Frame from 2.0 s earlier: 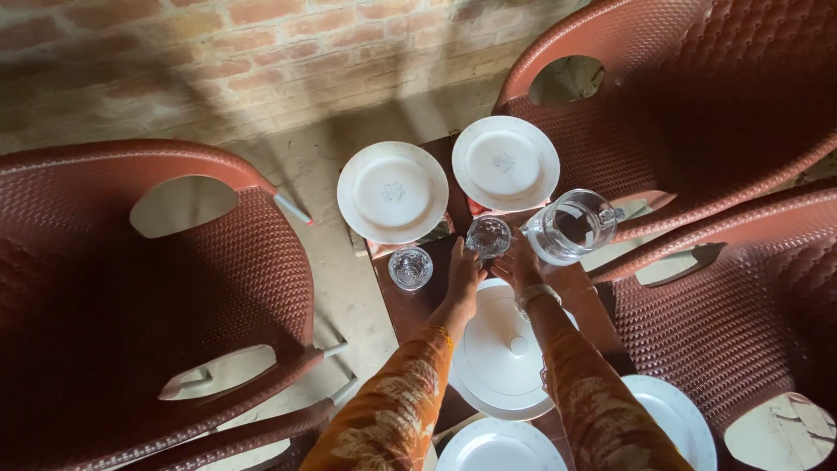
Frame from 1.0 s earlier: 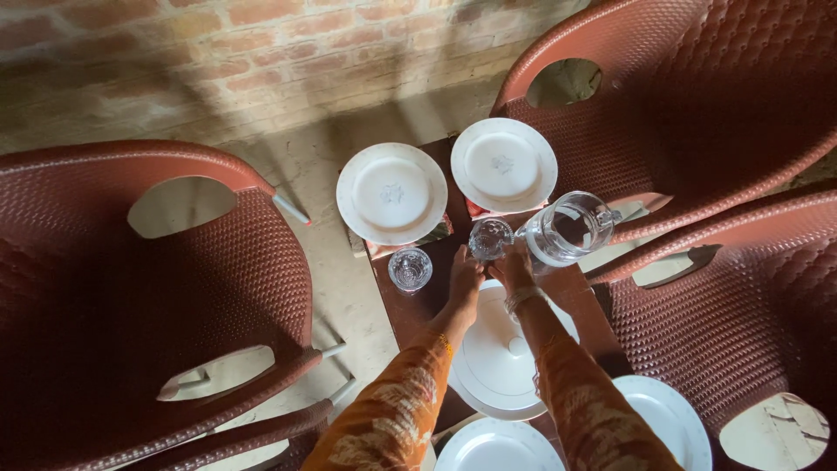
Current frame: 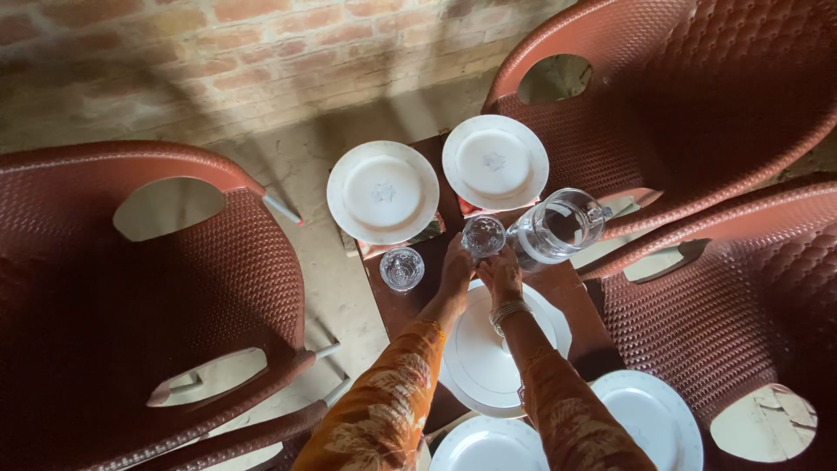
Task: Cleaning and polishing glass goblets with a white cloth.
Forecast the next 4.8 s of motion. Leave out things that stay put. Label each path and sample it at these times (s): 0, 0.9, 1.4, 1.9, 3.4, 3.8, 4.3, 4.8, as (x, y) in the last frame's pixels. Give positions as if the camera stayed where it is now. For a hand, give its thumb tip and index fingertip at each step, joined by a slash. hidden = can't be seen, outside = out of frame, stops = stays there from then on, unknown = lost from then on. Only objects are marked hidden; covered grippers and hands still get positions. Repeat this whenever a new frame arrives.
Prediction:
left hand: (471, 247)/(465, 231) (449, 291)/(442, 274) (457, 309)/(452, 278) (513, 360)/(518, 325) outside outside outside unknown
right hand: (492, 251)/(490, 240) (477, 281)/(473, 272) (479, 310)/(477, 278) (519, 369)/(527, 334) outside outside outside unknown

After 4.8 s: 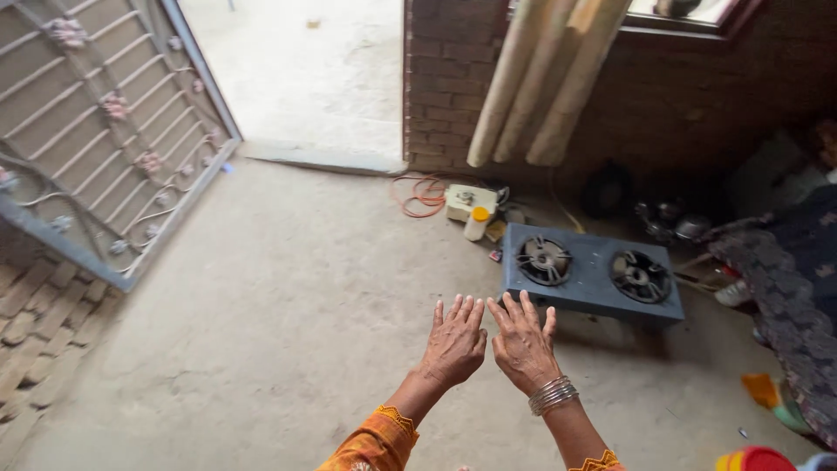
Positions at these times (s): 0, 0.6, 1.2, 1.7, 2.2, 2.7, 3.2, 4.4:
left hand: (481, 332)/(475, 300) (634, 335)/(637, 307) (779, 314)/(794, 291) outside outside outside outside outside
right hand: (499, 337)/(491, 300) (652, 348)/(653, 313) (796, 334)/(813, 300) outside outside outside outside outside

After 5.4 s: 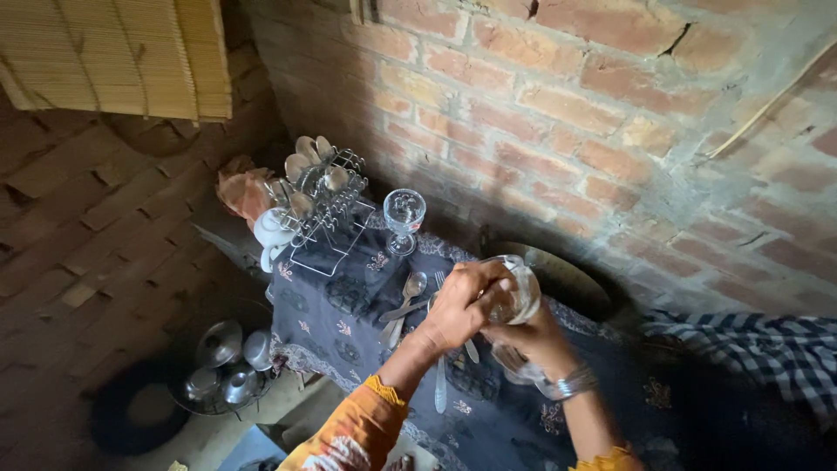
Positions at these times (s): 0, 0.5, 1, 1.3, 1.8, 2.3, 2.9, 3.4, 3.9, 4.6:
clear glass goblet: (507, 298) (490, 301) (471, 288) (486, 292) (497, 282) (473, 268) (446, 281) (444, 274) (498, 290) (515, 317)
white cloth: (523, 290) (502, 331) (479, 342) (480, 357) (481, 351) (502, 323) (502, 317) (508, 324) (505, 305) (500, 276)
left hand: (503, 285)/(504, 280) (498, 283)/(483, 254) (494, 280)/(455, 253) (500, 282)/(475, 240) (525, 299)/(495, 258) (496, 278)/(479, 264) (441, 263)/(470, 276) (445, 261)/(470, 271) (512, 311)/(501, 281) (487, 285)/(479, 260)
right hand: (483, 327)/(490, 280) (476, 339)/(477, 325) (463, 350)/(477, 332) (466, 358)/(465, 357) (469, 343)/(481, 334) (498, 314)/(494, 319) (502, 344)/(505, 324) (516, 337)/(518, 325) (491, 344)/(506, 309) (499, 345)/(522, 300)

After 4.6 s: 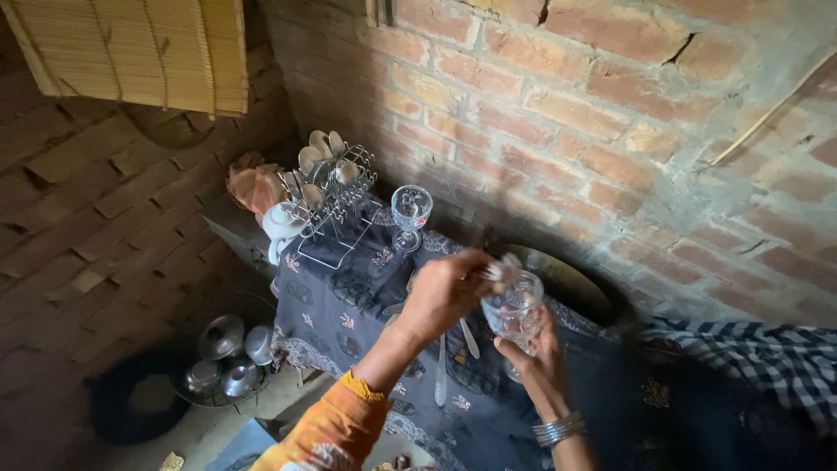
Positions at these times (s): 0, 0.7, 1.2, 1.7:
clear glass goblet: (515, 314) (501, 327) (506, 326) (506, 332)
white cloth: (502, 271) (513, 348) (506, 334) (497, 319)
left hand: (489, 280)/(482, 256) (491, 385)/(503, 356) (505, 311)/(518, 324) (502, 323)/(497, 305)
right hand: (499, 341)/(523, 298) (486, 352)/(505, 303) (496, 332)/(510, 289) (495, 352)/(504, 301)

